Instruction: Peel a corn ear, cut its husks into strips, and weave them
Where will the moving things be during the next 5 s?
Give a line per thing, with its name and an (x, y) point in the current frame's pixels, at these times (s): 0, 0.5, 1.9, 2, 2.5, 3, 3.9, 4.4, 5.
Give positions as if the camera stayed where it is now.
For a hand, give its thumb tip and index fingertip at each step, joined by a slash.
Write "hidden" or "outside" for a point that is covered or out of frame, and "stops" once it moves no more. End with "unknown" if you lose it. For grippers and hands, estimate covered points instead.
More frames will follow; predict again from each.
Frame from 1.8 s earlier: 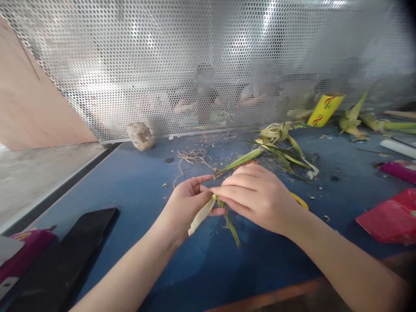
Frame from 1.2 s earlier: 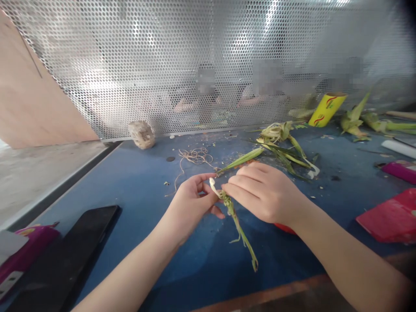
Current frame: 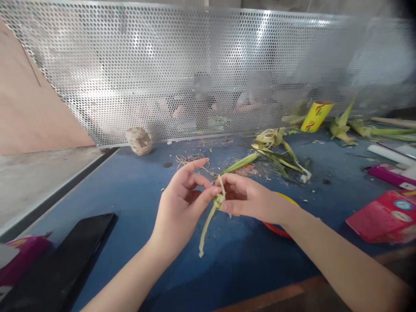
knotted pale green corn husk strips: (218, 200) (218, 198) (221, 193) (222, 192) (220, 194) (217, 193) (223, 185) (227, 181) (227, 208)
left hand: (220, 186)/(207, 162) (220, 182)/(214, 163) (220, 182)/(215, 171) (228, 187)/(221, 175) (227, 197)/(227, 192) (220, 198)/(224, 183) (215, 196)/(208, 164) (228, 205)/(208, 165) (225, 195)/(213, 155)
right hand: (218, 208)/(220, 199) (223, 193)/(230, 191) (228, 188)/(228, 189) (227, 191)/(225, 193) (228, 183)/(229, 185) (219, 200)/(211, 185) (215, 193)/(222, 191) (222, 185)/(224, 185) (220, 217)/(211, 169)

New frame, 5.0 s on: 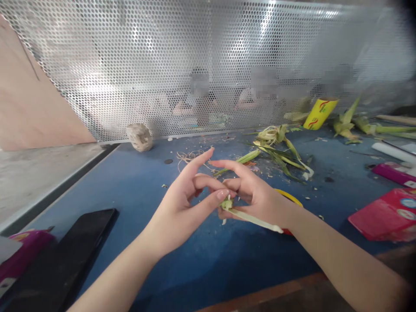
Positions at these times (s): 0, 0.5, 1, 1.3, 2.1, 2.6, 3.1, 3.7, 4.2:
knotted pale green corn husk strips: (228, 205) (224, 200) (219, 190) (220, 190) (226, 176) (225, 179) (223, 185) (217, 181) (217, 192)
left hand: (226, 191)/(213, 151) (225, 192)/(206, 152) (212, 178)/(188, 159) (214, 180)/(190, 162) (227, 189)/(212, 165) (219, 179)/(200, 153) (218, 181)/(195, 153) (214, 175)/(197, 156) (232, 196)/(223, 169)
right hand: (221, 213)/(211, 165) (220, 213)/(208, 177) (216, 194)/(219, 196) (214, 199)/(220, 201) (226, 175)/(220, 178) (226, 175)/(221, 185) (218, 189)/(217, 196) (216, 192)/(219, 188) (219, 201)/(229, 200)

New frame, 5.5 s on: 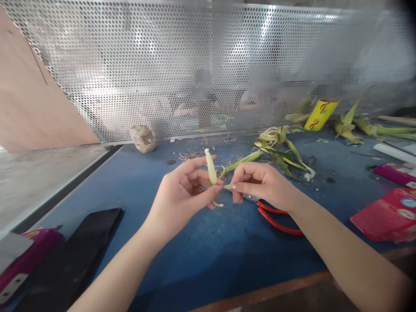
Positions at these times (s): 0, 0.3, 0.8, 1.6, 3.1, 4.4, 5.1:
knotted pale green corn husk strips: (216, 184) (218, 185) (223, 188) (227, 178) (222, 184) (222, 191) (221, 181)
left hand: (227, 189)/(217, 160) (223, 192)/(208, 149) (224, 198)/(205, 143) (227, 195)/(198, 155) (211, 186)/(222, 156) (230, 193)/(212, 149) (223, 191)/(200, 136)
right hand: (231, 188)/(235, 190) (232, 189)/(229, 178) (223, 193)/(211, 183) (223, 181)/(225, 180) (225, 181)/(218, 185) (234, 181)/(228, 163) (237, 173)/(226, 165)

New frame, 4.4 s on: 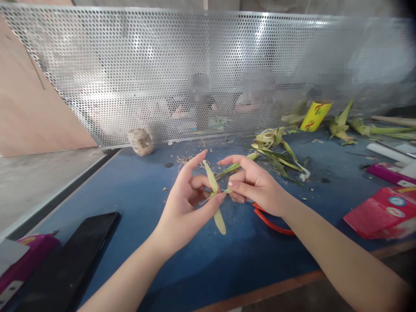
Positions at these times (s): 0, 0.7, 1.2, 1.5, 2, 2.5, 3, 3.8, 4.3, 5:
knotted pale green corn husk strips: (216, 193) (216, 184) (217, 189) (220, 188) (221, 189) (219, 191) (221, 190) (219, 182) (216, 186) (211, 184)
left hand: (224, 195)/(206, 153) (217, 193)/(195, 141) (214, 192)/(197, 154) (216, 195)/(194, 159) (220, 203)/(201, 169) (210, 194)/(220, 158) (211, 193)/(221, 164) (206, 185)/(202, 166) (220, 189)/(199, 157) (217, 187)/(196, 150)
right hand: (228, 184)/(222, 166) (231, 176)/(220, 168) (213, 197)/(211, 194) (213, 197)/(215, 192) (216, 194)/(220, 190) (214, 199)/(212, 196) (213, 193)/(213, 194) (220, 179)/(214, 182) (222, 182)/(227, 180) (224, 182)/(230, 181)

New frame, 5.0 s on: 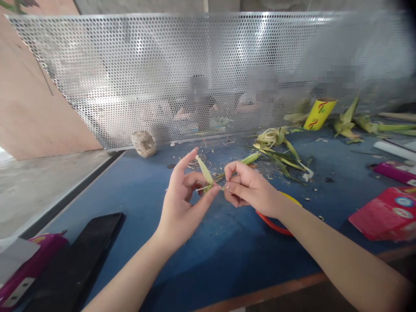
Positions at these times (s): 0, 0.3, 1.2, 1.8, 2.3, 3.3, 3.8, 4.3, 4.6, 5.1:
knotted pale green corn husk strips: (211, 185) (220, 193) (222, 192) (224, 200) (213, 188) (220, 186) (218, 189) (221, 193) (219, 193) (216, 185)
left hand: (218, 188)/(197, 151) (226, 198)/(206, 156) (217, 181)/(211, 163) (230, 202)/(215, 167) (216, 180)/(197, 166) (223, 191)/(206, 158) (220, 187)/(198, 155) (219, 191)/(205, 162) (217, 191)/(204, 163) (215, 184)/(200, 157)
right hand: (224, 183)/(230, 182) (222, 186)/(220, 184) (224, 180)/(229, 182) (222, 187)/(227, 189) (217, 203)/(225, 201) (220, 195)/(215, 171) (220, 192)/(213, 183) (216, 197)/(217, 194) (215, 196)/(220, 195) (220, 187)/(220, 187)

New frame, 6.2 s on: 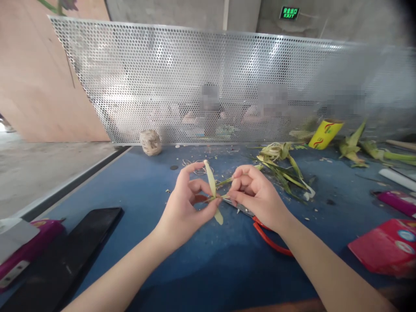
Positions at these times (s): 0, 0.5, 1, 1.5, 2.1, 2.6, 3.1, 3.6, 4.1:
knotted pale green corn husk strips: (216, 197) (218, 188) (221, 192) (216, 186) (219, 191) (219, 195) (215, 195) (220, 193) (222, 191)
left hand: (221, 200)/(205, 166) (215, 189)/(196, 158) (219, 191)/(199, 165) (214, 185)/(198, 160) (219, 199)/(203, 159) (221, 201)/(202, 158) (218, 199)/(201, 161) (222, 192)/(200, 163) (221, 191)/(198, 165)
right hand: (228, 194)/(234, 182) (232, 182)/(241, 176) (230, 181)/(234, 181) (223, 192)/(217, 184) (217, 206)/(211, 197) (215, 210)/(213, 213) (217, 201)/(215, 198) (221, 200)/(230, 210) (224, 195)/(231, 209)

